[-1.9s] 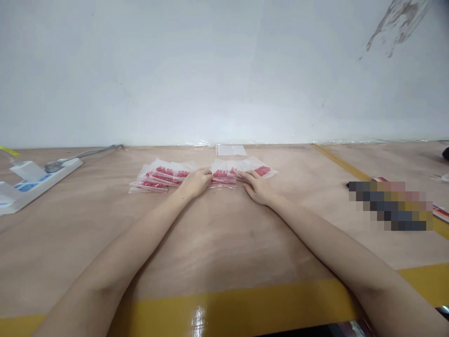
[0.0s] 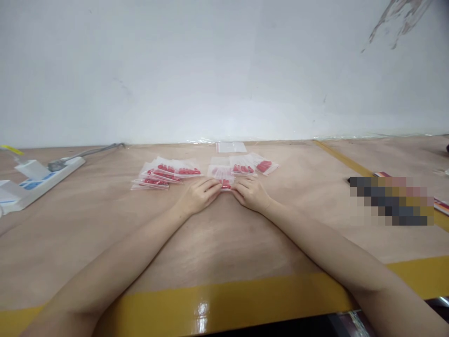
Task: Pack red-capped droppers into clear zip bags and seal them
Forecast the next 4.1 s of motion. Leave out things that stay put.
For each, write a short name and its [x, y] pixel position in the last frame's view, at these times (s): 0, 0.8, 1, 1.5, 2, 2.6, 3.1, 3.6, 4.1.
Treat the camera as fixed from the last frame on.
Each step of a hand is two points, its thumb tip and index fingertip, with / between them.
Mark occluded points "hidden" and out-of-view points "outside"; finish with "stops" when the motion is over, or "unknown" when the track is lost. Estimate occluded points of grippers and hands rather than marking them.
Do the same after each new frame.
clear zip bag of red-capped droppers: [224, 180] [221, 178] [221, 177] [219, 183] [192, 164] [189, 169] stops
clear zip bag of red-capped droppers: [220, 165] [220, 165] [220, 165] [220, 165] [218, 169] [220, 182] stops
left hand: [219, 191]/[222, 188] [215, 189]/[215, 189] [209, 188]/[209, 187] [206, 176]/[212, 174] [191, 166]/[192, 159] [214, 199]/[219, 193] [214, 194]/[214, 196] [210, 193]/[211, 194] [211, 192]/[212, 193]
right hand: [232, 189]/[233, 191] [231, 186]/[230, 187] [236, 185]/[234, 187] [237, 189]/[235, 191] [224, 180]/[222, 176] [226, 193]/[223, 192] [241, 191]/[238, 191] [238, 186]/[238, 190] [238, 188]/[237, 190]

